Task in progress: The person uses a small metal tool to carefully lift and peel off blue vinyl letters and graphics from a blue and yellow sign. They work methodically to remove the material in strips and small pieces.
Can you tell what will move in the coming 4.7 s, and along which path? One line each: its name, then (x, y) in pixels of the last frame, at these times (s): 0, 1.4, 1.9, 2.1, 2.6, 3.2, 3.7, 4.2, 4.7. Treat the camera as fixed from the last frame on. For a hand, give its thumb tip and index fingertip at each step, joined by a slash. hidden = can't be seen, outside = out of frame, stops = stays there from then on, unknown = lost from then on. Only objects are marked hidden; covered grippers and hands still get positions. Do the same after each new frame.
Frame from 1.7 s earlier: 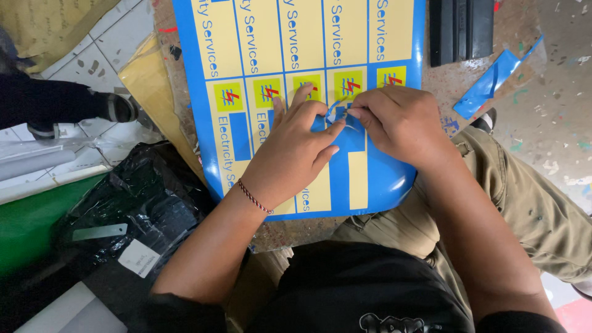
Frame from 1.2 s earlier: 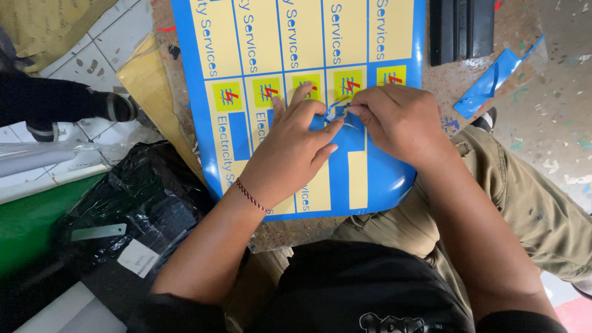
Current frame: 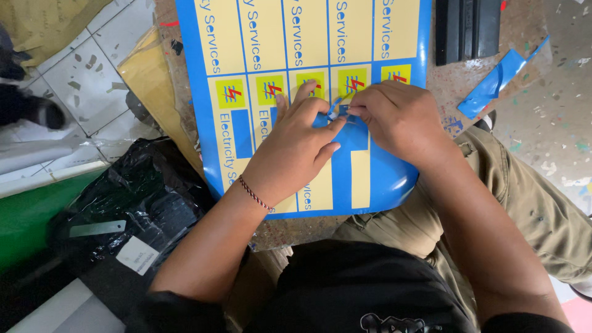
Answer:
small metal blade tool: (348, 108) (349, 109) (348, 108) (347, 108) (350, 107) (358, 102) (353, 107) (350, 110) (351, 115)

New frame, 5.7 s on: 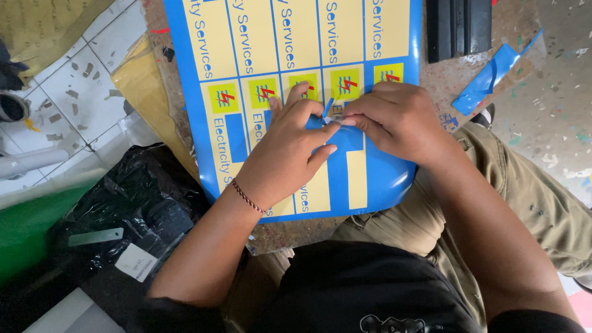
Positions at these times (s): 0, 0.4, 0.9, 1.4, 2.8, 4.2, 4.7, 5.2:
small metal blade tool: (340, 117) (362, 106) (364, 111) (347, 110) (336, 121) (336, 124) (419, 107) (509, 90)
narrow blue vinyl strip with letter cutouts: (328, 114) (333, 115) (328, 125) (325, 137) (323, 129) (320, 129) (323, 129) (325, 125)
left hand: (332, 154)/(339, 133) (332, 147)/(340, 127) (312, 147)/(328, 134) (308, 147)/(321, 146) (313, 146)/(327, 146) (308, 145)/(324, 147) (312, 148)/(327, 144) (310, 147)/(333, 139)
right hand: (346, 121)/(351, 113) (358, 108)/(364, 102) (370, 111)/(371, 112) (361, 108)/(367, 114) (351, 121)/(347, 120) (338, 125)/(337, 117) (451, 91)/(455, 90) (485, 100)/(502, 100)

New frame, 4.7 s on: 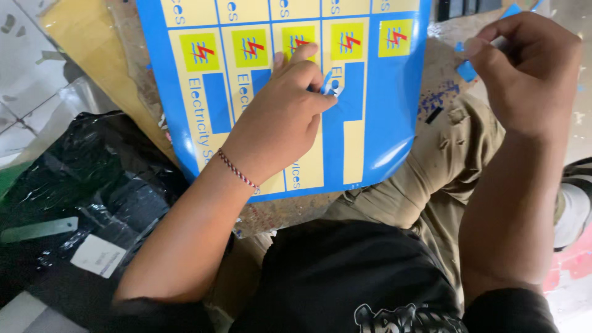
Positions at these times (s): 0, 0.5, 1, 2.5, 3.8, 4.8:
small metal blade tool: (435, 64) (525, 48) (533, 42) (353, 82) (352, 84) (353, 88)
narrow blue vinyl strip with letter cutouts: (331, 86) (335, 81) (334, 76) (333, 101) (335, 96) (335, 108)
left hand: (318, 109)/(335, 105) (317, 107)/(343, 98) (316, 104)/(341, 87) (312, 121)/(331, 121) (311, 108)/(325, 112) (311, 122)/(329, 128)
right hand: (474, 45)/(478, 43) (499, 59)/(515, 59) (528, 67)/(531, 58) (374, 79)/(370, 78) (365, 79)/(360, 85) (368, 81)/(366, 83)

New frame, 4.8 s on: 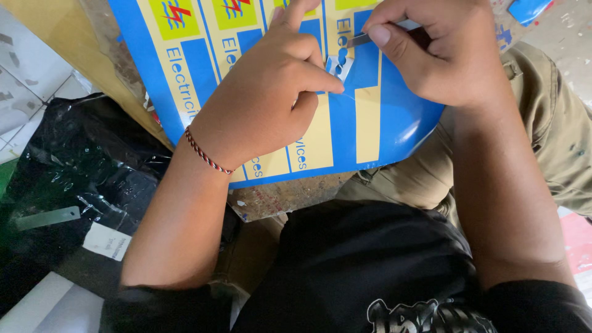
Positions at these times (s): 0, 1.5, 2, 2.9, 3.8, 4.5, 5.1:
small metal blade tool: (364, 39) (357, 43) (357, 42) (356, 44) (356, 47) (369, 37) outside
left hand: (311, 88)/(334, 95) (310, 91)/(330, 95) (309, 93)/(329, 96) (309, 92)/(325, 99) (309, 93)/(326, 97) (311, 101)/(334, 106) (325, 110)/(328, 110)
right hand: (384, 28)/(381, 31) (377, 34)/(374, 39) (377, 33)/(375, 36) (374, 34)/(373, 40) (372, 37)/(371, 41) (378, 34)/(378, 37) outside

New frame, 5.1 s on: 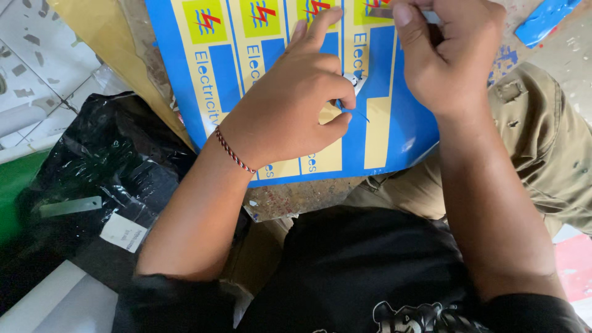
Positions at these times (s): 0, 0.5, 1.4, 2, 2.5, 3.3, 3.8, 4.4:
small metal blade tool: (390, 13) (373, 65) (373, 64) (380, 52) (380, 54) (370, 74) (373, 76) (375, 73)
narrow blue vinyl strip with letter cutouts: (354, 85) (351, 84) (353, 85) (361, 90) (356, 98) stops
left hand: (342, 116)/(346, 116) (340, 113)/(341, 113) (344, 115)/(341, 118) (370, 146)/(363, 125) (362, 150)/(355, 141) (361, 144)/(350, 138) stops
right hand: (410, 13)/(403, 15) (392, 56)/(392, 58) (391, 58)/(390, 58) (397, 49)/(397, 49) (399, 48)/(397, 49) (386, 70)/(384, 65) (387, 67)/(388, 67) (390, 64)/(389, 59)

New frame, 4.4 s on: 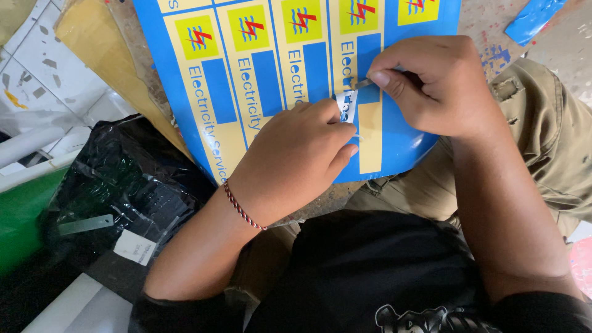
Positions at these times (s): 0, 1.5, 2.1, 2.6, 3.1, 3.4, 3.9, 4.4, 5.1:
narrow blue vinyl strip with letter cutouts: (347, 106) (347, 110) (347, 112) (348, 118) (348, 125) (348, 125) (348, 126) (348, 130) (349, 133)
left hand: (353, 151)/(341, 145) (353, 155)/(336, 153) (353, 156)/(337, 153) (357, 170)/(343, 160) (357, 181)/(349, 166) (358, 182)/(348, 169) (358, 182)/(344, 172) (358, 188)/(346, 177) (355, 191)/(344, 180)
right hand: (379, 73)/(378, 68) (376, 72)/(374, 70) (380, 69)/(377, 69) (387, 68)/(383, 69) (382, 74)/(378, 71) (378, 79)/(373, 76) (375, 81)/(373, 77) (376, 79)/(373, 75) (383, 88)/(379, 83)

